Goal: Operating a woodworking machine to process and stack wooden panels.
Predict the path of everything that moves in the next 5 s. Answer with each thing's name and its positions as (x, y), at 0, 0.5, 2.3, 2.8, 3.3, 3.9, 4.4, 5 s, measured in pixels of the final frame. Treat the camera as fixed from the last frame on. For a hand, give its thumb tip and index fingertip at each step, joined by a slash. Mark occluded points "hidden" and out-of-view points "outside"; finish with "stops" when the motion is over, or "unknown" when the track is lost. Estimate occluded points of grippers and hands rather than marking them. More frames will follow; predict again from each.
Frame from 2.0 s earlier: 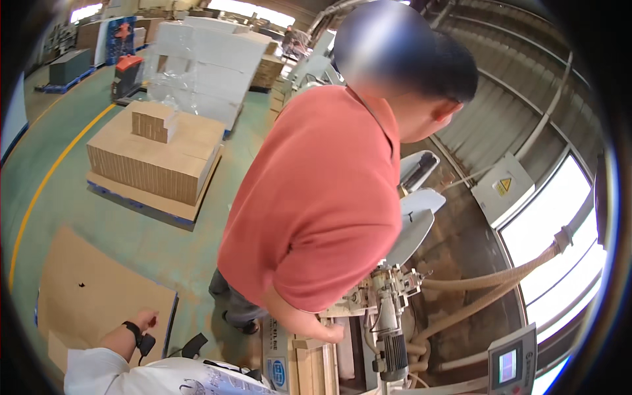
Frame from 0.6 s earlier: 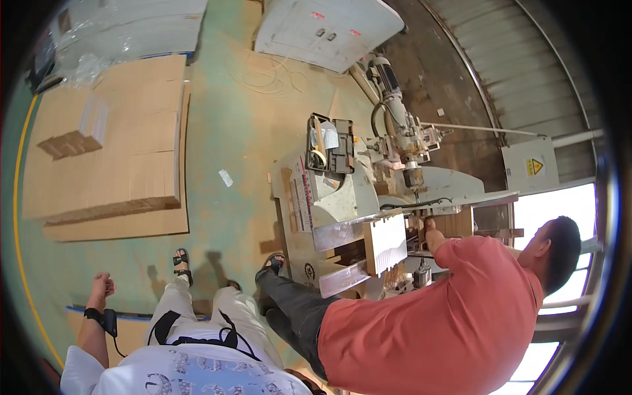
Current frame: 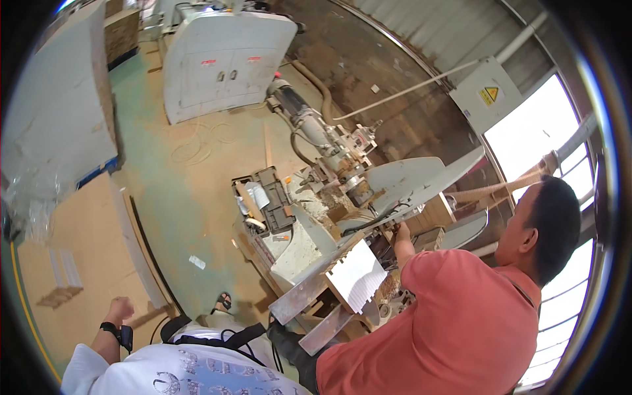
left hand: (126, 299)/(126, 301) (120, 237)/(119, 240) (134, 50)/(133, 53) (127, 45)/(126, 48) (139, 35)/(139, 36) (150, 19)/(150, 21) (162, 20)/(164, 19) (173, 16)/(175, 16)
right hand: (405, 236)/(408, 241) (403, 230)/(408, 237) outside unknown

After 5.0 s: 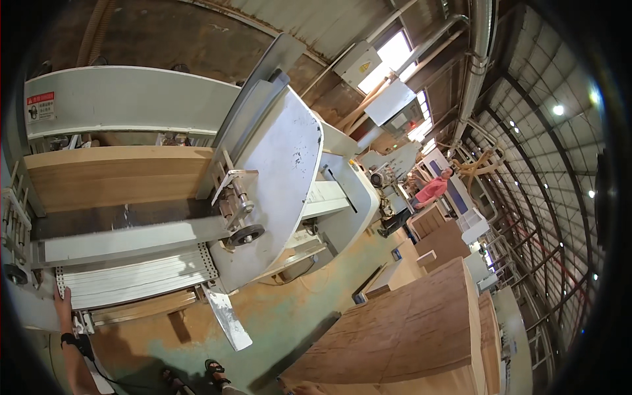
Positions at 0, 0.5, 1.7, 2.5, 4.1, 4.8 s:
bundle of white-edged wooden slats: (136, 278) (141, 283) (159, 308) (197, 378) (192, 316) (187, 323)
left hand: (64, 289)/(57, 282) (78, 299)/(67, 290) (156, 328)/(141, 291) (211, 387)/(207, 362) outside outside
right hand: (293, 388)/(295, 391) (295, 381)/(294, 382) (292, 379)/(291, 383) (236, 335)/(234, 329) (245, 333)/(226, 310) (233, 329)/(219, 309)

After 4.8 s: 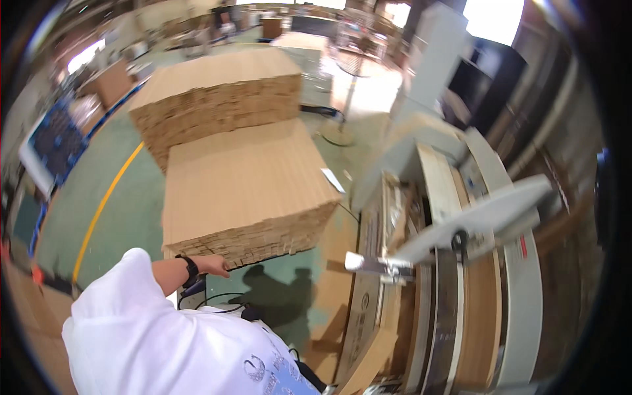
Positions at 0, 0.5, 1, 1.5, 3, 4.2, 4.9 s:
bundle of white-edged wooden slats: (368, 362) (383, 233) (252, 169) (186, 221) (207, 223) (213, 207) (213, 207)
white square stool: hidden (155, 295) (155, 295) (155, 295) (155, 295) (167, 302) (185, 333)
left hand: (229, 276)/(227, 271) (240, 257)/(247, 244) (213, 223)/(205, 196) (167, 240)/(156, 228) (179, 205)/(178, 212) (178, 335)/(188, 337) (200, 367)/(204, 375)
right hand: (343, 392)/(369, 391) (334, 295)/(364, 274) (199, 191)/(215, 164) (163, 213)/(167, 214) (206, 221)/(212, 202) (209, 204)/(212, 190) (211, 210)/(214, 193)

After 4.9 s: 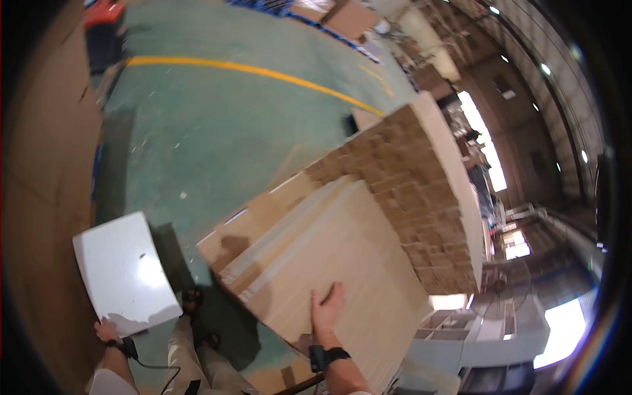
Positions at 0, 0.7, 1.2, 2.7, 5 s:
left hand: (105, 318)/(101, 324) (386, 343)/(386, 336) outside unknown
right hand: (315, 293)/(338, 285) outside unknown

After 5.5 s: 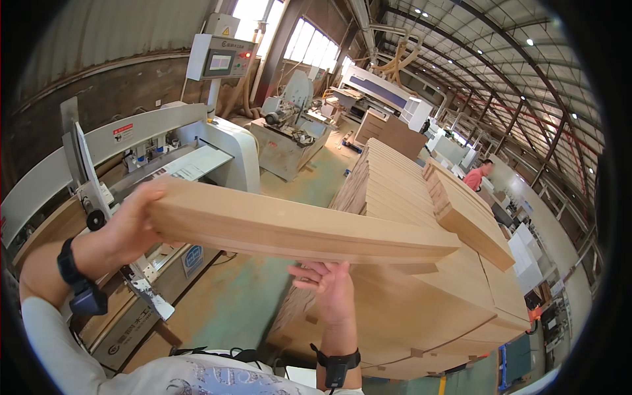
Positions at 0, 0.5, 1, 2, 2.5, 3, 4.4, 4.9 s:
bundle of plain wooden slats: (301, 228) (126, 255) (86, 285) hidden (22, 171) (52, 221) hidden hidden
left hand: (161, 186)/(185, 186) (26, 292)/(35, 283) (52, 311)/(57, 297) unknown
right hand: (350, 259)/(311, 251) (232, 238)/(211, 237) (176, 259)/(172, 263) (209, 211)/(201, 213) (204, 217)/(196, 221) (213, 235)/(206, 236) (439, 310)/(454, 311) (435, 309)/(450, 309)

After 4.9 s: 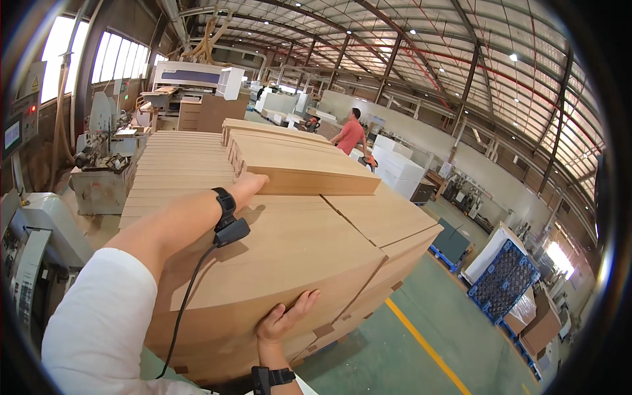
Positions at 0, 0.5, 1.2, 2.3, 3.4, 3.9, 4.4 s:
bundle of plain wooden slats: (311, 181) (315, 183) (319, 180) (216, 219) hidden hidden (210, 242)
left hand: (268, 178)/(258, 181) (270, 182)/(246, 177) (260, 188)/(257, 164) (118, 278)/(111, 218) (98, 182)/(98, 175) (87, 249)/(92, 234) (95, 265)/(98, 254)

